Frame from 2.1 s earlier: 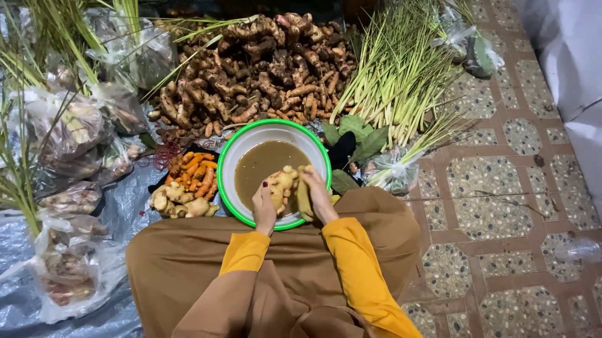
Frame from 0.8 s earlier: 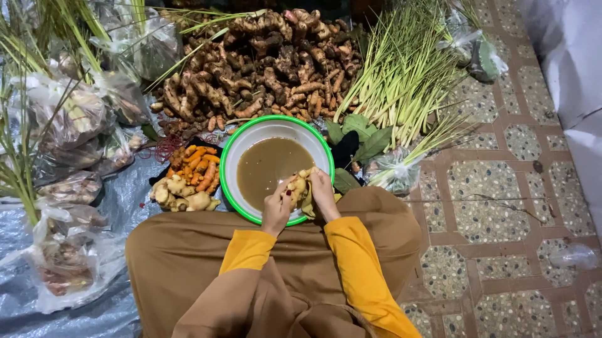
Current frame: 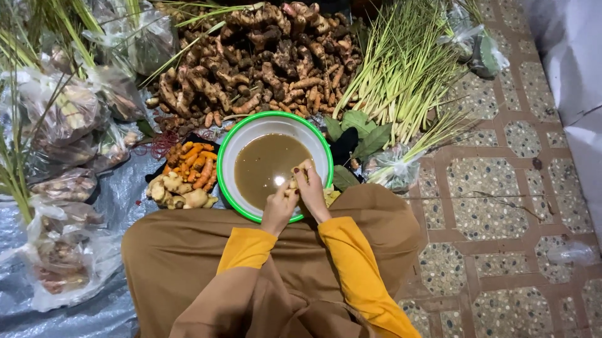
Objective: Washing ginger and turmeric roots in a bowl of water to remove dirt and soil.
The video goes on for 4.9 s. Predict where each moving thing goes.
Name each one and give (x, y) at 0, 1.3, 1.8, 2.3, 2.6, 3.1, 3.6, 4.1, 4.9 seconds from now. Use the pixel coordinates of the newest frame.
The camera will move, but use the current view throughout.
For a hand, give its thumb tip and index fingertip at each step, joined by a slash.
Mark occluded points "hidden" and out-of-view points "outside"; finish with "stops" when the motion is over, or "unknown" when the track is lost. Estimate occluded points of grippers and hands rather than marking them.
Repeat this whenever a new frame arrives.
knobby pale ginger root: (293, 186) (285, 177) (288, 178) (273, 173) (270, 174) (266, 174) (266, 175) (283, 179) (285, 188)
yellow cleaning cloth: (313, 192) (316, 196) (317, 197) (300, 190) (304, 198) (304, 191) (300, 178) (297, 173) (299, 183)
left hand: (296, 193)/(294, 184) (275, 180)/(281, 178) (280, 179)/(286, 173) (273, 182)/(273, 167) (269, 179)/(268, 165) (257, 176)/(261, 163) (256, 174)/(263, 165) (277, 174)/(285, 172) (277, 175)/(290, 172)
right hand: (295, 170)/(293, 174) (289, 177)/(294, 176) (296, 172)/(297, 172) (303, 183)/(304, 179) (305, 208)/(309, 194) (297, 191)/(297, 183) (291, 179)/(291, 174) (282, 170)/(288, 156) (278, 160)/(286, 181)

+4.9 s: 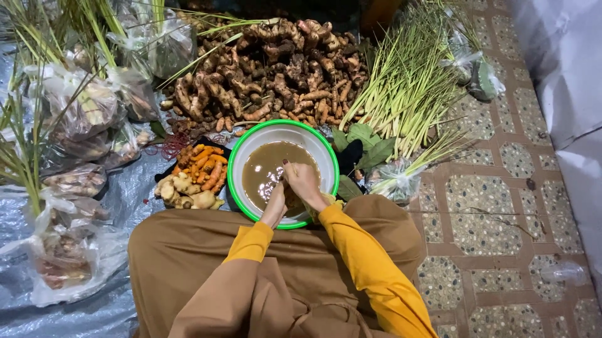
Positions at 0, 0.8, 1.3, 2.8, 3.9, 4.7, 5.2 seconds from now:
knobby pale ginger root: (290, 191) (285, 187) (283, 188) (274, 176) (267, 180) (280, 177) (294, 179)
yellow cleaning cloth: (305, 186) (302, 183) (304, 186) (337, 206) (268, 169) (289, 168) (304, 167)
left hand: (283, 177)/(294, 176) (277, 178)/(285, 179) (272, 179)/(285, 178) (260, 173)/(262, 165) (271, 181)/(263, 171) (278, 174)/(281, 177) (292, 174)/(290, 174)
right hand: (286, 162)/(292, 183) (289, 178)/(282, 166) (280, 190)/(274, 179) (335, 209)/(347, 196) (266, 173)/(272, 162) (281, 167)/(286, 168) (299, 163)/(298, 166)

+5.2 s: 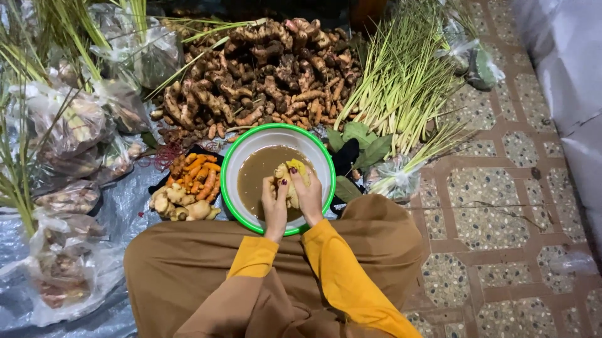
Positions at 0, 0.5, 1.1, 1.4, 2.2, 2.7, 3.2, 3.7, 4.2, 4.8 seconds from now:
knobby pale ginger root: (287, 184) (293, 189) (288, 186) (293, 187) (290, 188) (289, 199) (296, 200) (286, 189) (279, 177) (290, 182)
yellow cleaning cloth: (296, 171) (304, 169) (300, 180) (304, 175) (308, 182) (293, 172) (307, 177) (306, 180) (296, 178) (299, 183)
left hand: (284, 179)/(283, 179) (287, 185)/(287, 177) (271, 174)/(278, 165) (276, 178)/(286, 168) (279, 187)/(281, 182) (274, 184)/(288, 189) (286, 185)/(295, 197) (277, 181)/(281, 172) (266, 176)/(267, 161) (299, 183)/(286, 169)
right hand: (291, 168)/(291, 171) (299, 165)/(297, 170) (303, 171)/(288, 173) (303, 175)/(297, 176) (320, 160)/(307, 166) (278, 187)/(295, 163) (304, 168)/(304, 175) (312, 169)/(306, 164) (295, 181)/(303, 165) (308, 169)/(298, 170)

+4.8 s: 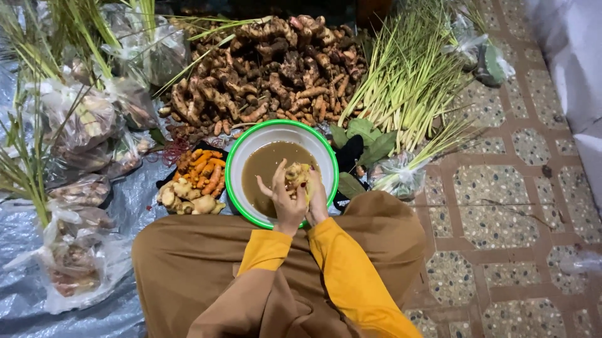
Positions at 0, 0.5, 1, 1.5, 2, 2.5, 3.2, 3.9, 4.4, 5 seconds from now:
knobby pale ginger root: (294, 179) (272, 173) (256, 173) (167, 190) stops
yellow cleaning cloth: (304, 181) (300, 178) (315, 176) (321, 173) (331, 169) (339, 172) (347, 175) (287, 181) stops
left hand: (303, 181)/(290, 167) (284, 181)/(268, 165) (265, 177)/(251, 163) (170, 186)/(175, 171) (198, 188)/(192, 174) (281, 167)/(271, 154) (287, 211)/(290, 197) (276, 183)/(275, 169) (265, 185)/(267, 178) (259, 186)/(256, 175)
right hand: (313, 167)/(303, 168) (286, 184)/(295, 170) (302, 177)/(313, 170) (308, 172)/(322, 164) (344, 161)/(339, 157) (361, 157)/(344, 158) (368, 161)/(355, 159) (300, 178)/(305, 166) (303, 189)/(307, 167) (310, 178)/(306, 175)

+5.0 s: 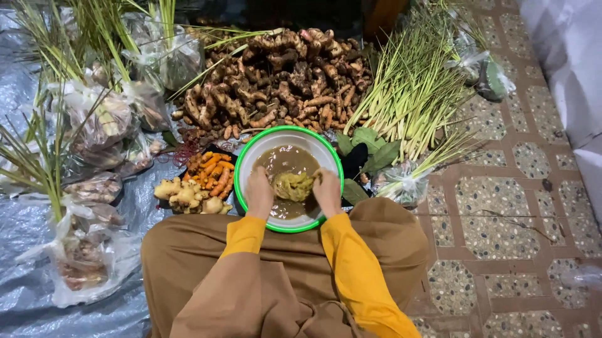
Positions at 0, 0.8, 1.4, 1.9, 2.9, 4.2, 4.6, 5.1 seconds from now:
yellow cleaning cloth: (293, 186) (296, 177) (306, 178) (307, 161) (290, 175) (303, 173) (298, 177) (298, 177)
left hand: (268, 187)/(266, 176) (285, 177)/(284, 171) (284, 194)/(286, 185) (291, 195)/(287, 171) (287, 191)/(281, 187) (283, 173)/(309, 188) (288, 161)/(293, 163) (306, 177)/(303, 182)
right hand: (318, 180)/(314, 178) (301, 190)/(306, 179) (305, 195)/(305, 190) (315, 153)/(314, 143) (297, 189)/(298, 183) (308, 169)/(312, 167) (310, 182)/(315, 179) (302, 153)/(306, 155)

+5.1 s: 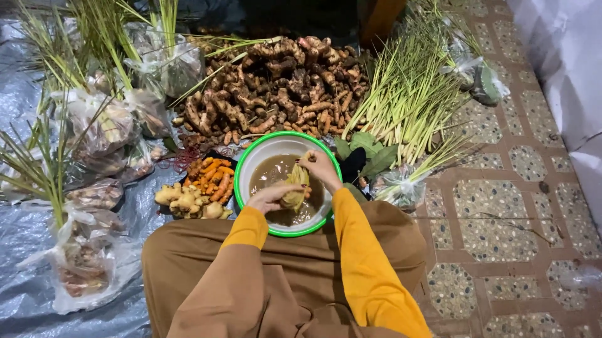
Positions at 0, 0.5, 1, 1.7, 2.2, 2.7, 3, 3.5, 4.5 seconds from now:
yellow cleaning cloth: (296, 185) (293, 176) (295, 178) (294, 178) (282, 179) (289, 193) (292, 189) (295, 184) (293, 191)
left hand: (304, 185)/(301, 190) (286, 164)/(295, 164) (285, 165)/(295, 167) (302, 187)/(300, 188) (283, 175)/(287, 183) (291, 196)/(292, 197) (302, 199)/(297, 201) (292, 193)/(288, 183) (296, 201)/(296, 204)
right hand: (299, 162)/(304, 163) (300, 157)/(300, 162) (303, 154)/(299, 161) (286, 157)/(287, 166) (287, 188)/(288, 162) (286, 180)/(283, 176) (297, 171)/(297, 173) (298, 194)/(302, 188) (296, 185)/(293, 182)

